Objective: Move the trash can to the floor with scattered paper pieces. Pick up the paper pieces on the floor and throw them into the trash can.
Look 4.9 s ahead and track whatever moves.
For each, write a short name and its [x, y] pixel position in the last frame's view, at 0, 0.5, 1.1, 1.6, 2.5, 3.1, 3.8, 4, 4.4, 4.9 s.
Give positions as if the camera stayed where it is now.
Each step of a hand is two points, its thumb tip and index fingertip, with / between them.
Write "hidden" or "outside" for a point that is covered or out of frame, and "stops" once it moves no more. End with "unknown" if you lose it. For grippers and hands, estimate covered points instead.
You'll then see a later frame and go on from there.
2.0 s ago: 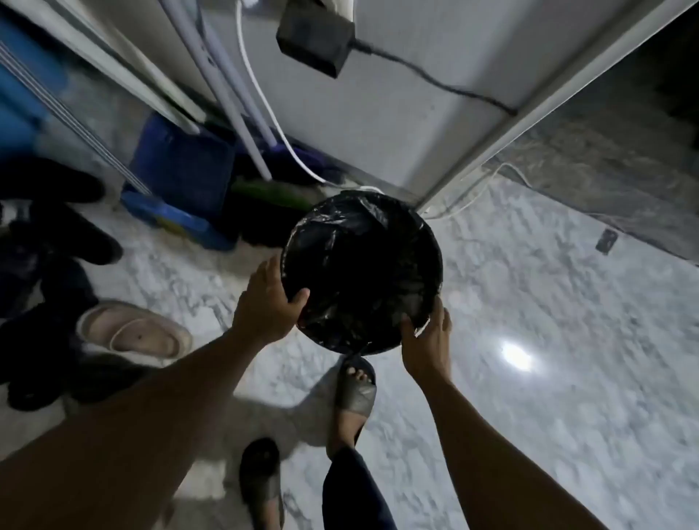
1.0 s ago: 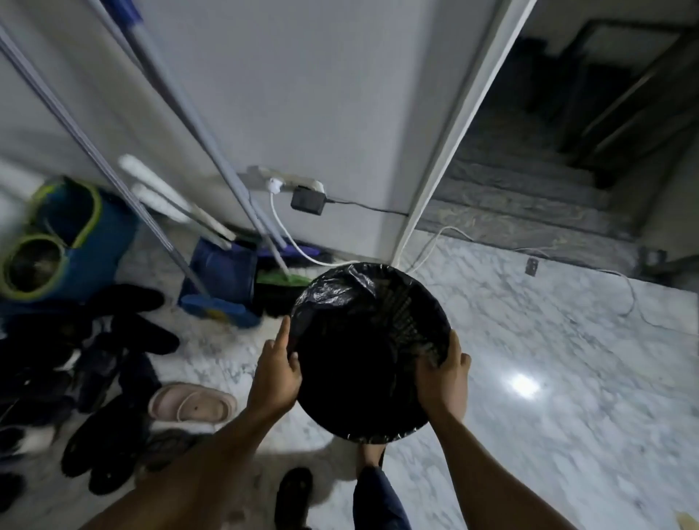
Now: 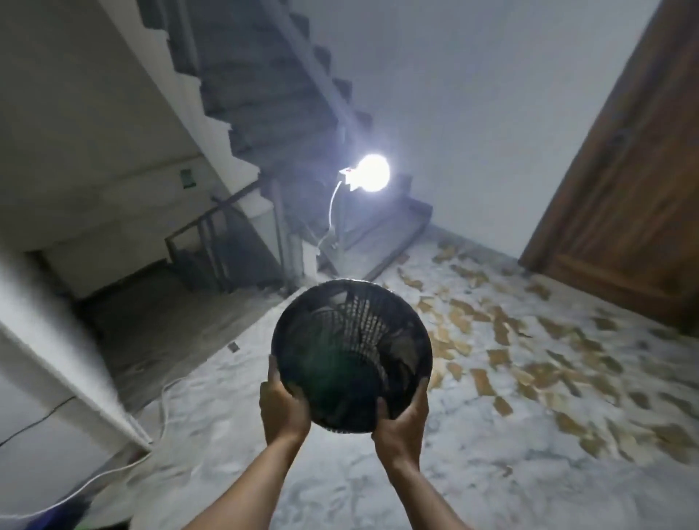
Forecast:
black mesh trash can with liner: [352, 355] [537, 354] [501, 287] [481, 247] [447, 265] [443, 261] stops
left hand: [290, 376]/[275, 346] [494, 361]/[473, 330] [467, 282]/[452, 261] [454, 241]/[446, 223] [428, 266]/[424, 257] [432, 256]/[428, 254] [415, 327]/[417, 317] [416, 328]/[416, 314] [423, 314]/[413, 310] [419, 323]/[418, 315]
right hand: [381, 395]/[426, 372] [588, 399]/[638, 384] [525, 298]/[563, 298] [490, 258]/[521, 258] [449, 278]/[467, 280] [451, 264]/[464, 264] [429, 341]/[428, 329] [428, 340]/[429, 328] [429, 339]/[431, 327] [440, 334]/[452, 335]

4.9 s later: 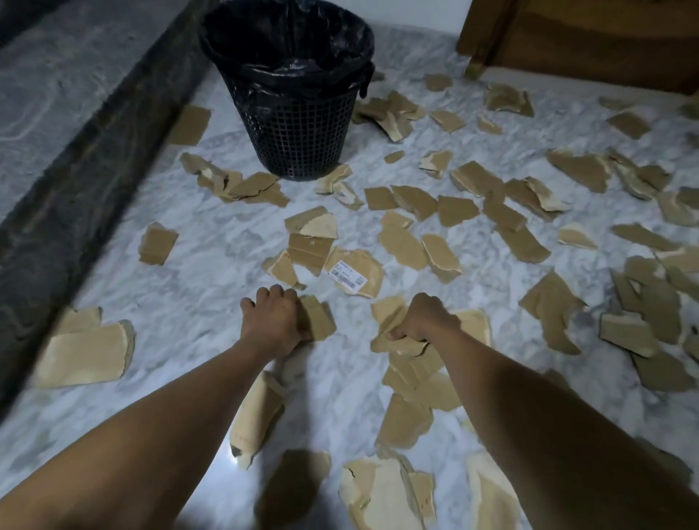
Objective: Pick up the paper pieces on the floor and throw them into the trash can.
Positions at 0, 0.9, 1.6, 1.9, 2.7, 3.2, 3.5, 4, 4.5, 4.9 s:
bunch of torn brown cardboard pieces: [306, 319] [421, 348] [422, 446] [420, 445] [414, 408] [408, 513] [401, 501] [399, 453] [388, 399] [316, 489]
bunch of torn tan cardboard pieces: [395, 328] [469, 321] [423, 369] [420, 370] [471, 353] [466, 355] [498, 461] [457, 465] [483, 416] [460, 434]
left hand: [310, 333]/[291, 303] [410, 346]/[409, 330] [400, 439]/[404, 413] [412, 438]/[412, 411] [400, 407]/[389, 383] [395, 519]/[430, 480] [387, 506]/[410, 463] [410, 459]/[396, 424] [408, 395]/[397, 378] [328, 467]/[332, 449]
right hand: [386, 337]/[415, 316] [456, 324]/[471, 313] [424, 387]/[434, 360] [422, 389]/[427, 342] [461, 361]/[483, 330] [454, 363]/[470, 343] [491, 475]/[500, 472] [437, 457]/[468, 428] [469, 415]/[473, 399] [452, 449]/[453, 402]

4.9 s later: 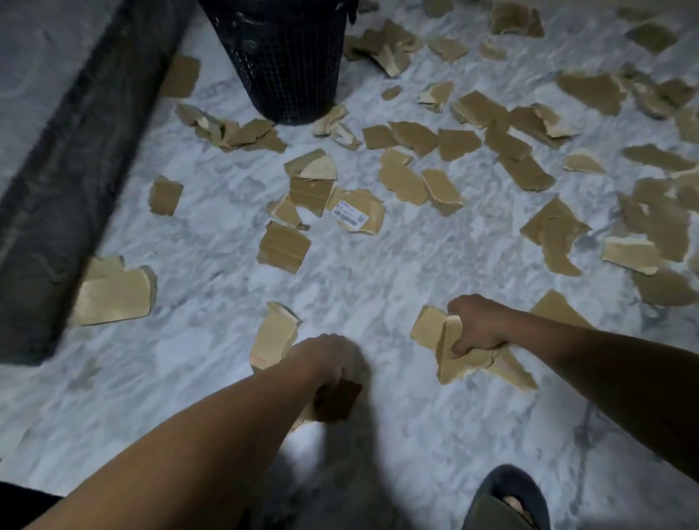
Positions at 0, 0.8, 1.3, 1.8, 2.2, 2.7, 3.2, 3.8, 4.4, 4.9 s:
bunch of torn brown cardboard pieces: [328, 396] [271, 358] [286, 358] [149, 299] [144, 300] [174, 267] outside [239, 16] stops
bunch of torn tan cardboard pieces: [459, 346] [341, 257] [286, 274] [296, 281] [293, 284] [285, 249] outside [296, 29] stops
cardboard scraps with barcode label: [356, 211] [356, 211] [356, 211] [356, 211] [356, 211] [356, 211] [356, 211] [356, 211] [346, 204] [342, 207]
bunch of small cardboard scraps: [285, 211] [285, 211] [285, 211] [285, 211] [285, 211] [285, 211] [285, 211] [285, 211] [291, 205] [294, 222]
left hand: [337, 375]/[341, 363] [281, 338]/[250, 308] [282, 345]/[260, 316] [148, 271]/[101, 278] [152, 272]/[106, 278] [182, 243]/[163, 244] outside outside [305, 199]/[279, 182] [297, 207]/[276, 215]
right hand: [450, 357]/[452, 320] [318, 250]/[339, 223] [263, 263]/[267, 234] [271, 272]/[283, 243] [270, 272]/[277, 238] [256, 223]/[273, 204] outside outside [349, 217]/[350, 189] [336, 200]/[329, 189]

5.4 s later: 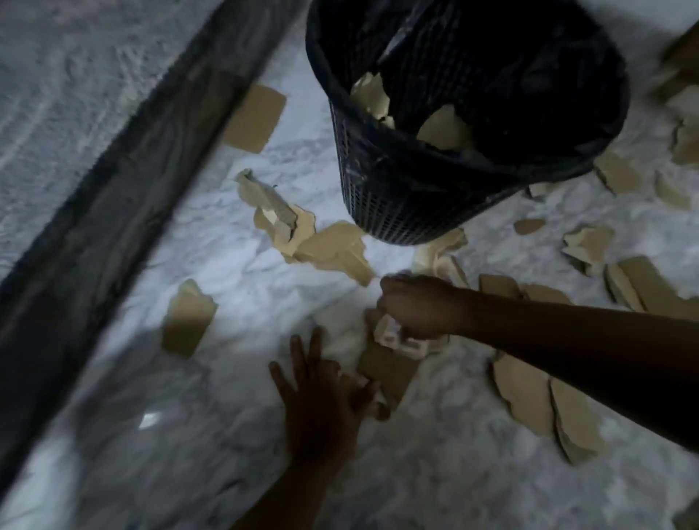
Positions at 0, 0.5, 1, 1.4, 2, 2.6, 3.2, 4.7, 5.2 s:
cardboard scraps with barcode label: [404, 333] [512, 349] [466, 334] [370, 306] [348, 315] [369, 317] [358, 306] [426, 294] [418, 285]
bunch of small cardboard scraps: [360, 393] [409, 359] [412, 378] [272, 261] [267, 243] [285, 248] [308, 264] hidden [316, 288]
left hand: [369, 382]/[338, 375] [417, 366]/[379, 323] [427, 356]/[383, 329] [276, 266]/[281, 253] [255, 232]/[280, 195] [282, 251]/[276, 231] [306, 278]/[301, 225] unknown
right hand: [402, 328]/[388, 311] [502, 341]/[495, 279] [458, 334]/[468, 308] [364, 305]/[373, 288] [335, 307]/[322, 268] [355, 316]/[343, 277] [344, 295]/[357, 264] [417, 282]/[447, 259] [411, 275]/[429, 259]

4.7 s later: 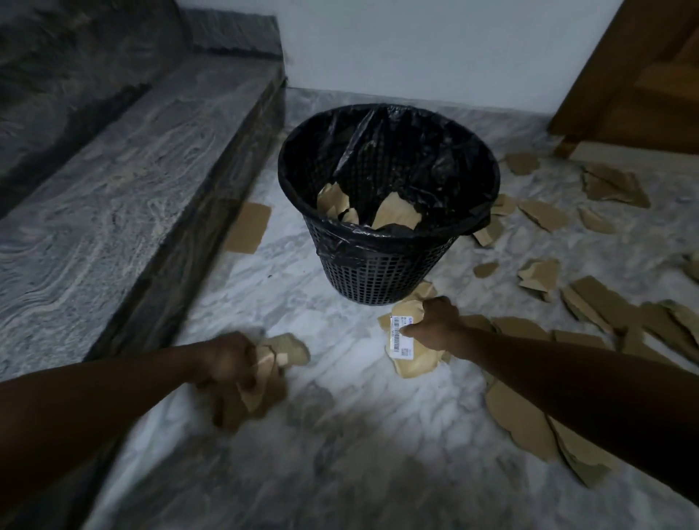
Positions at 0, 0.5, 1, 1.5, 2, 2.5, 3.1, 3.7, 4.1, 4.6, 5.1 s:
black mesh trash can with liner: [386, 200] [386, 200] [386, 200] [386, 200] [386, 200] [382, 204] outside [597, 79] [560, 107] [536, 118] [536, 118]
cardboard scraps with barcode label: [410, 339] [402, 333] [385, 403] [257, 247] [397, 194] hidden hidden hidden hidden hidden hidden
bunch of small cardboard scraps: hidden [313, 350] [308, 351] [203, 210] [340, 190] hidden hidden hidden hidden hidden hidden
right hand: [398, 329]/[421, 306] [394, 325]/[407, 309] [378, 400]/[372, 384] [244, 250]/[252, 226] [415, 109]/[407, 126] [460, 203]/[450, 202] outside [614, 130]/[625, 118] [587, 144]/[587, 142] [574, 199]/[594, 205] [555, 428]/[592, 415]

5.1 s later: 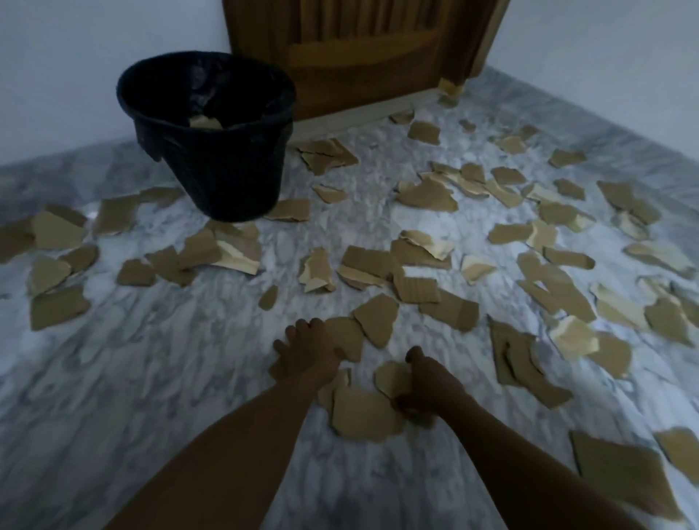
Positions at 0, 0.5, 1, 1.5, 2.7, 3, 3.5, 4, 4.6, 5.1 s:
bunch of flat brown cardboard pieces: [328, 348] [306, 371] [313, 384] [354, 384] [321, 320] [322, 325] [319, 324] [330, 273] [323, 280] [318, 283]
bunch of flat brown cardboard pieces: [388, 396] [361, 393] [351, 394] [396, 365] [367, 298] [421, 302] [378, 313] [434, 322] [373, 269] [363, 271]
left hand: [342, 345]/[318, 328] [297, 350]/[282, 352] [313, 386]/[282, 357] [353, 379]/[329, 366] [325, 315]/[300, 298] [323, 320]/[313, 321] [326, 322]/[309, 306] [342, 266]/[310, 256] [330, 276]/[302, 242] [336, 276]/[301, 249]
right hand: [394, 400]/[409, 363] [360, 398]/[365, 374] [356, 394]/[359, 374] [394, 358]/[400, 353] [356, 301]/[369, 268] [409, 298]/[415, 281] [373, 306]/[371, 292] [415, 322]/[429, 304] [368, 267]/[379, 263] [361, 269]/[366, 260]

